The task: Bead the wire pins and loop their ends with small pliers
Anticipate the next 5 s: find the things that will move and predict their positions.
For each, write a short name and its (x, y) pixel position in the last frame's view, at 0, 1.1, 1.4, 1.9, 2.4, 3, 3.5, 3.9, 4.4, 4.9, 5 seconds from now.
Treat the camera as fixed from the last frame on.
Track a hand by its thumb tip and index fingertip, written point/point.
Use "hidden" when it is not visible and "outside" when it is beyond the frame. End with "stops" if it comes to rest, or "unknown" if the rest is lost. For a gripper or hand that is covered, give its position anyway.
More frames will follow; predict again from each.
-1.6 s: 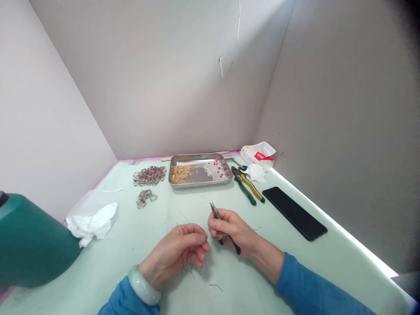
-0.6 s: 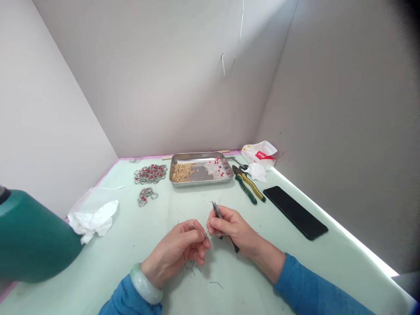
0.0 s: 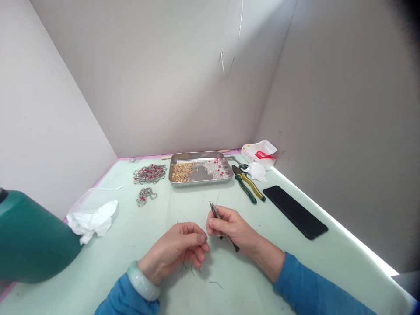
small black-handled pliers: (222, 224) (213, 219) (209, 221) (210, 222) (211, 221) (211, 220) (211, 223) (211, 224) (218, 223) (233, 242) (233, 242)
thin beaded wire piece: (206, 235) (189, 211) (190, 213) (193, 214) (195, 216) (195, 217) (196, 220) (196, 221) (187, 211) (198, 224) (198, 224)
left hand: (208, 239)/(206, 241) (190, 214)/(189, 212) (191, 214)/(191, 215) (194, 215)/(194, 218) (196, 216)/(195, 220) (196, 218)/(194, 221) (198, 220)/(196, 223) (198, 221)/(197, 224) (187, 213)/(186, 214) (199, 228)/(200, 229) (201, 229)/(203, 232)
right hand: (209, 221)/(211, 225) (205, 220)/(214, 233) (202, 222)/(213, 234) (203, 223)/(213, 231) (205, 223)/(215, 226) (205, 223)/(216, 225) (205, 226)/(216, 227) (205, 226)/(215, 229) (215, 223)/(220, 224) (201, 222)/(197, 224) (201, 223)/(200, 225)

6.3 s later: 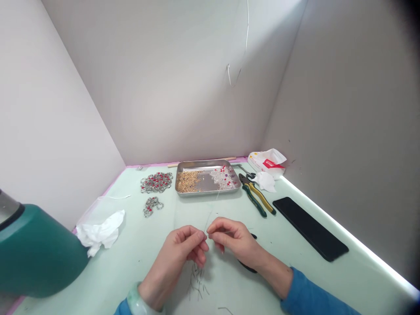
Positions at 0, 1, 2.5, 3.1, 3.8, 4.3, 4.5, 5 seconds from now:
left hand: (205, 233)/(206, 246) (209, 233)/(215, 249) (208, 229)/(210, 240) (205, 231)/(206, 238) (204, 230)/(212, 241) (206, 231)/(212, 240) (205, 230)/(211, 241) (211, 240)/(219, 254)
right hand: (213, 235)/(209, 234) (212, 230)/(214, 239) (213, 235)/(209, 241) (210, 236)/(214, 246) (212, 229)/(214, 238) (214, 228)/(214, 237) (213, 234)/(210, 235) (213, 234)/(214, 240)

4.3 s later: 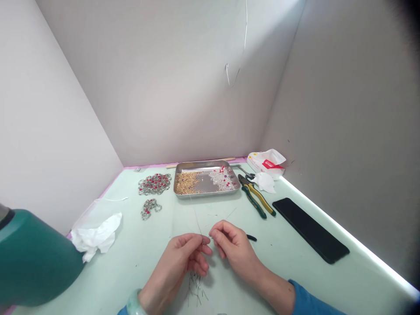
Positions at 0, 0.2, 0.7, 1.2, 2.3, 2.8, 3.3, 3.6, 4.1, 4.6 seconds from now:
thin beaded wire piece: (207, 237) (204, 238) (209, 245) (206, 238) (212, 251) (215, 257) (220, 261) (210, 247) (208, 243) (212, 248)
left hand: (204, 235)/(211, 244) (203, 234)/(210, 245) (209, 244)/(218, 258) (207, 239)/(208, 254) (214, 258)/(209, 271) (217, 265)/(211, 279) (222, 266)/(220, 283) (210, 245)/(216, 259) (211, 245)/(212, 264) (213, 251)/(219, 257)
right hand: (213, 231)/(213, 240) (211, 237)/(209, 238) (212, 238)/(213, 244) (211, 240)/(206, 237) (216, 232)/(216, 243) (228, 219)/(224, 229) (220, 237)/(222, 239) (217, 235)/(212, 230) (209, 237)/(211, 242) (212, 238)/(214, 243)

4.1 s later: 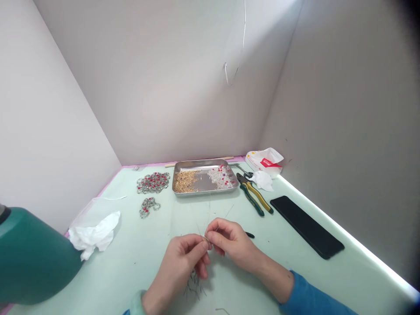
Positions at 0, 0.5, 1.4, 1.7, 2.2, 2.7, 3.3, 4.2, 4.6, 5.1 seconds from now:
small black-handled pliers: (247, 235) (247, 235) (247, 235) (247, 235) (228, 245) (233, 218) (204, 237) (218, 231) (230, 240) (230, 240)
thin beaded wire piece: (207, 240) (211, 244) (208, 243) (197, 231) (193, 227) (191, 226) (188, 222) (193, 227) (202, 231) (212, 231)
left hand: (210, 241)/(210, 260) (211, 248)/(218, 254) (210, 245)/(210, 254) (199, 230)/(198, 241) (192, 225)/(195, 232) (190, 223)/(194, 229) (186, 221)/(193, 224) (194, 225)/(195, 235) (201, 230)/(202, 247) (209, 244)/(217, 249)
right hand: (208, 234)/(209, 238) (211, 235)/(212, 239) (211, 239)/(211, 246) (218, 233)/(227, 231) (229, 241)/(226, 242) (234, 203)/(225, 208) (210, 238)/(210, 252) (219, 231)/(216, 231) (205, 236)/(203, 236) (214, 233)/(214, 234)

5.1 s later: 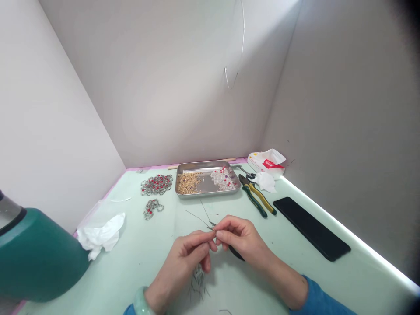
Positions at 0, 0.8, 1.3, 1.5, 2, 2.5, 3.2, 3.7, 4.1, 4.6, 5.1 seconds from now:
small black-handled pliers: (230, 246) (230, 246) (230, 246) (230, 246) (230, 246) (223, 237) (214, 242) (210, 242) (209, 242) stops
thin beaded wire piece: (215, 232) (216, 238) (211, 238) (212, 241) (214, 245) (200, 230) (194, 225) stops
left hand: (212, 244)/(220, 249) (217, 245)/(222, 252) (212, 238)/(215, 248) (214, 240)/(214, 255) (215, 245)/(216, 260) (201, 228)/(202, 241) (192, 223)/(198, 228) (196, 223)/(201, 230) (196, 224)/(201, 228) (195, 224)/(200, 225) (195, 223)/(201, 229)
right hand: (217, 233)/(217, 235) (221, 238)/(216, 242) (215, 240)/(213, 245) (214, 235)/(210, 240) (213, 229)/(213, 236) (230, 242)/(227, 241) (219, 247)/(214, 254) (217, 245)/(209, 257) (215, 246)/(207, 256) stops

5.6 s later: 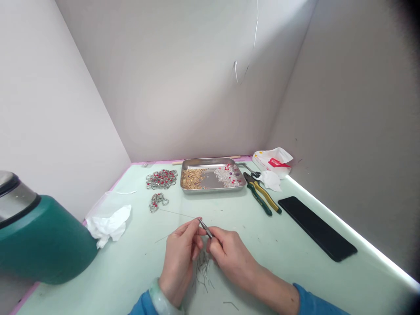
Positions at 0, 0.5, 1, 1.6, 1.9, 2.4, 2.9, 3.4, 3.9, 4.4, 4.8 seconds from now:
small black-handled pliers: (211, 235) (233, 230) (252, 227) stops
thin beaded wire piece: (198, 220) (200, 218) (207, 229) (215, 224) (210, 225) (212, 229) (210, 228) (216, 238) (217, 239) (218, 245) (209, 231)
left hand: (201, 219)/(205, 229) (201, 217)/(204, 220) (209, 228)/(210, 248) (213, 229)/(212, 220) (211, 225)/(215, 234) (213, 228)/(216, 239) (210, 226)/(211, 237) (218, 240)/(216, 249) (218, 243)/(215, 252) (220, 252)/(218, 257) (210, 231)/(207, 241)
right hand: (214, 240)/(213, 251) (237, 234)/(233, 233) (213, 231)/(209, 237) (216, 222)/(217, 220) (212, 226)/(215, 223) (214, 224)/(216, 228) (213, 224)/(213, 229) (218, 232)/(216, 232) (218, 227)/(218, 227) (221, 227)/(219, 229) (214, 230)/(212, 234)

